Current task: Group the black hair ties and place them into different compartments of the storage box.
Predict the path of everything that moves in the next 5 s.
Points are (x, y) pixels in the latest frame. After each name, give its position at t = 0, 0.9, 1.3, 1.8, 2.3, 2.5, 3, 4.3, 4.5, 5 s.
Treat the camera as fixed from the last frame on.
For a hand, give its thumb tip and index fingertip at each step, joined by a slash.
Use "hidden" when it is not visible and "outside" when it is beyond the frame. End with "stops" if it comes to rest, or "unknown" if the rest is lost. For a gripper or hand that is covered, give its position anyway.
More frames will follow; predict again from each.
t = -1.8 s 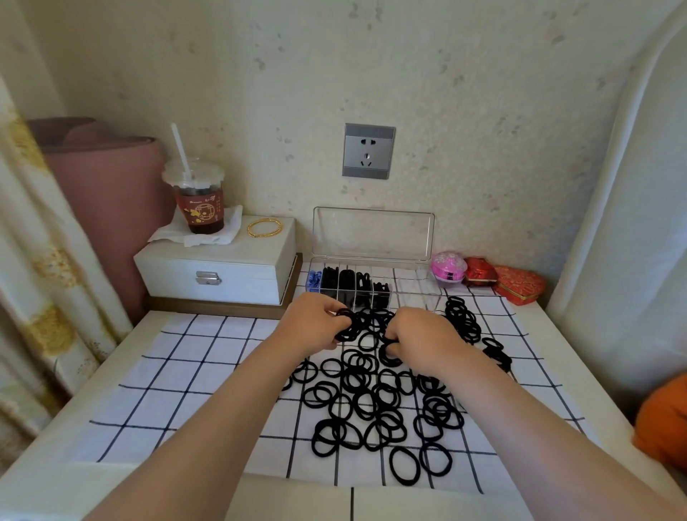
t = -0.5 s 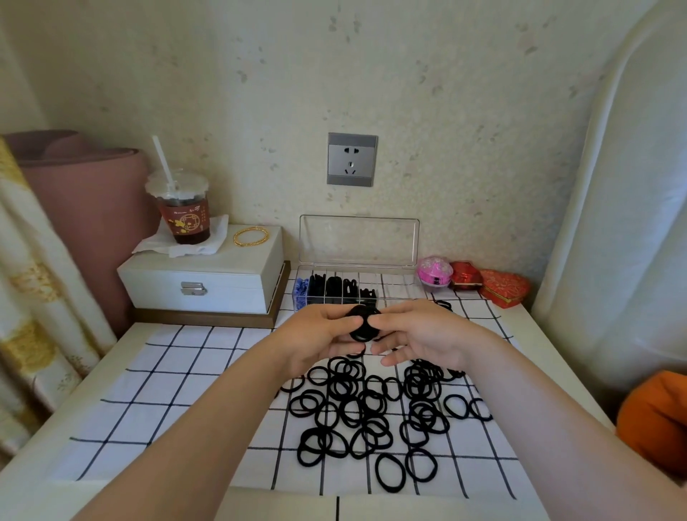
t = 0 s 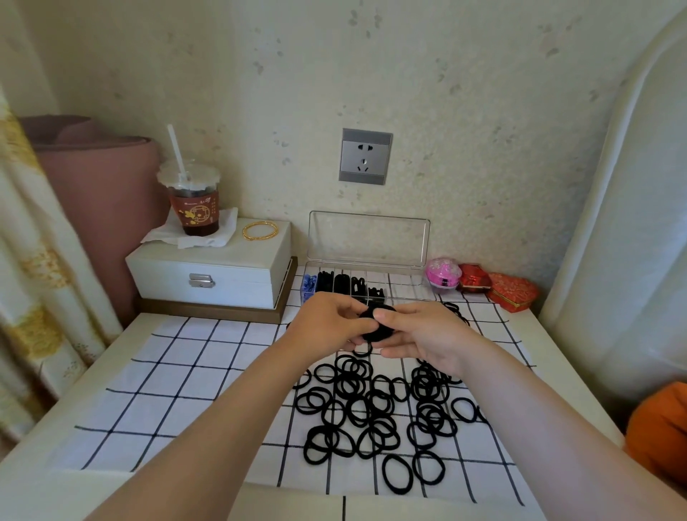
bunch of black hair ties: (377, 322) (370, 270) (371, 288) stops
bunch of black hair ties: hidden hidden hidden hidden hidden hidden hidden (368, 342) (367, 328) (369, 321)
left hand: (378, 323)/(375, 312) (361, 276)/(360, 252) (372, 286)/(372, 263) (373, 288)/(365, 258) (365, 295)/(366, 261) (361, 300)/(364, 271) (362, 426)/(358, 353) (353, 362)/(351, 360) (350, 321)/(348, 325) (347, 325)/(348, 329)
right hand: (374, 314)/(370, 319) (370, 270)/(371, 271) (375, 280)/(379, 282) (379, 289)/(371, 292) (388, 274)/(371, 274) (382, 277)/(366, 279) (370, 413)/(361, 364) (373, 349)/(380, 358) (380, 335)/(374, 334) (383, 315)/(373, 310)

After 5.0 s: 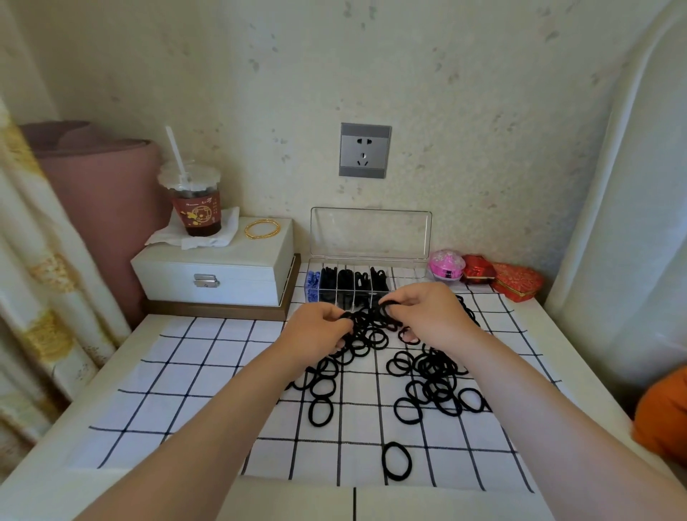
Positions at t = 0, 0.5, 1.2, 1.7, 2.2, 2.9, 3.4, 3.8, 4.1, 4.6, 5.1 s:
bunch of black hair ties: (374, 315) (370, 324) (370, 311) (338, 327) (302, 328) (299, 332) (335, 316) (355, 316) (352, 319) (359, 311) (398, 269)
left hand: (351, 320)/(353, 324) (363, 309)/(373, 319) (338, 331)/(336, 325) (336, 316)/(343, 318) (299, 322)/(302, 314) (296, 326)/(302, 318) (336, 308)/(334, 298) (360, 300)/(365, 302) (349, 319)/(362, 305) (358, 308)/(356, 301) (361, 280)/(367, 262)
right hand: (387, 309)/(377, 304) (365, 322)/(372, 301) (364, 310)/(374, 305) (336, 328)/(336, 326) (338, 318)/(334, 313) (340, 343)/(346, 351) (351, 305)/(340, 312) (360, 301)/(353, 305) (351, 309)/(357, 301) (358, 303)/(354, 302) (397, 262)/(398, 261)

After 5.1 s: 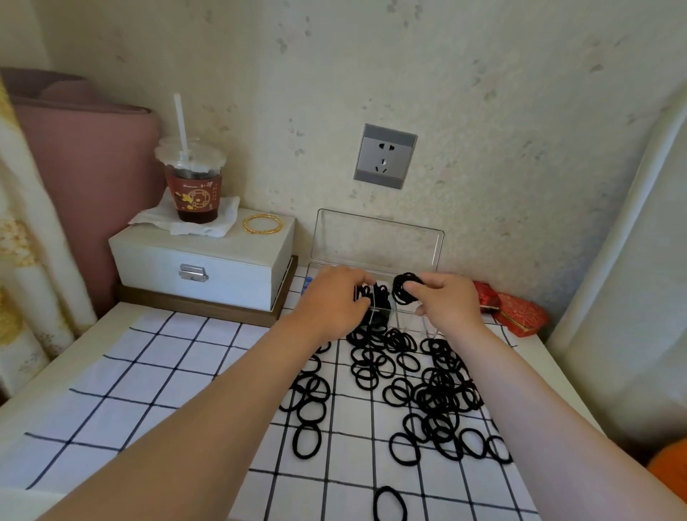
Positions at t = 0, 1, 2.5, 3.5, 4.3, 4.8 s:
bunch of black hair ties: (406, 288) (400, 307) stops
bunch of black hair ties: hidden hidden (383, 427) (315, 381) (329, 388) (310, 364)
left hand: (367, 295)/(374, 275) (395, 318)/(396, 287) (349, 408)/(364, 409) (278, 374)/(280, 366) (273, 347)/(284, 351) (253, 394)/(268, 393)
right hand: (407, 280)/(406, 278) (408, 310)/(394, 307) (398, 424)/(396, 426) (322, 372)/(319, 380) (341, 380)/(351, 387) (314, 358)/(288, 354)

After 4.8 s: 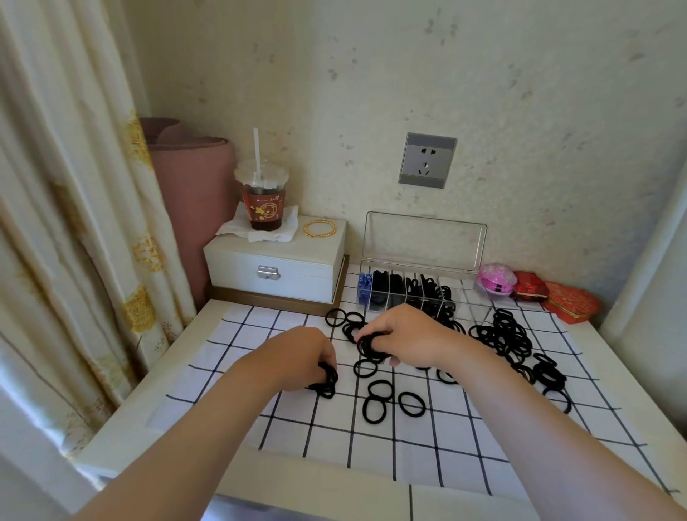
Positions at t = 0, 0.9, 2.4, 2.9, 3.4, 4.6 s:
bunch of black hair ties: (371, 346) (418, 386) (400, 341) (398, 344) (411, 325) (448, 276)
left hand: (325, 371)/(337, 371) (362, 362)/(370, 361) (397, 333)/(410, 340) (399, 336)/(414, 334) (412, 316)/(402, 306) (430, 273)/(431, 255)
right hand: (375, 340)/(353, 338) (424, 377)/(395, 379) (411, 334)/(395, 332) (404, 339)/(399, 326) (415, 323)/(406, 322) (444, 274)/(448, 275)

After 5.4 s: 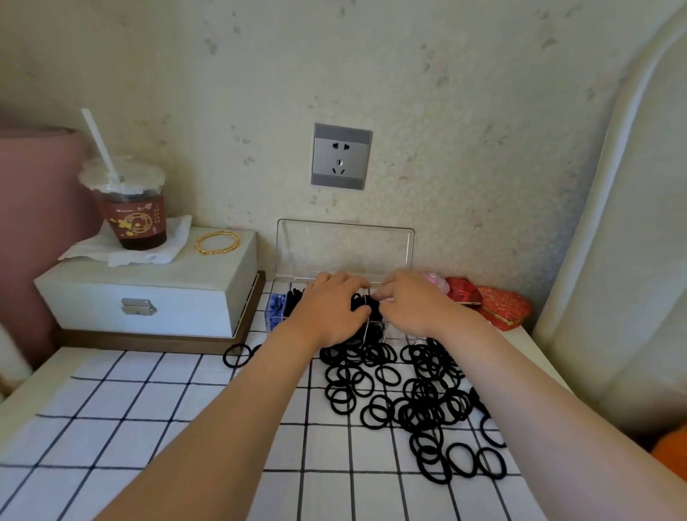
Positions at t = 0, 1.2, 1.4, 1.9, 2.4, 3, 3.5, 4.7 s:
bunch of black hair ties: hidden hidden hidden hidden hidden (350, 355) (361, 354) (373, 358)
left hand: (370, 303)/(371, 278) (248, 379)/(259, 363) (281, 398)/(281, 398) (313, 380)/(316, 334) (325, 390)/(341, 381) (333, 357)/(337, 354) (330, 340)/(329, 343) (303, 365)/(315, 361)
right hand: (384, 304)/(373, 306) (303, 392)/(279, 373) (338, 402)/(316, 395) (358, 374)/(349, 342) (387, 377)/(361, 397) (366, 368)/(351, 354) (366, 354)/(364, 351) (381, 347)/(357, 347)

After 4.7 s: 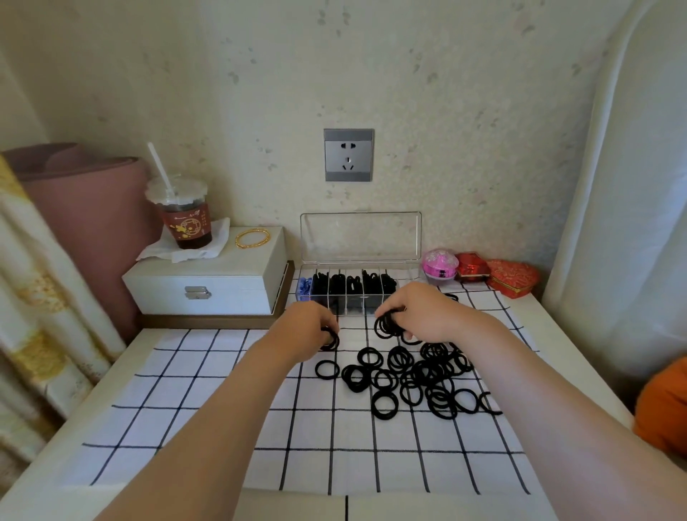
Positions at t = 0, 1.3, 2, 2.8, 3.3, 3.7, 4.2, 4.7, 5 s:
bunch of black hair ties: (388, 323) (369, 319) (370, 324) (375, 313) (410, 266) (407, 283) (407, 291) stops
left hand: (330, 333)/(339, 329) (365, 316)/(374, 311) (368, 316)/(379, 311) (368, 297)/(375, 294) (360, 263)/(366, 251) (388, 285)/(391, 264) (404, 291)/(409, 271) (402, 292)/(406, 274) (399, 280)/(405, 274)
right hand: (393, 313)/(373, 315) (368, 315)/(363, 317) (367, 317)/(368, 317) (369, 305)/(369, 305) (408, 260)/(409, 256) (403, 278)/(403, 286) (411, 278)/(404, 274) (412, 286)/(403, 289) (413, 286)/(396, 276)

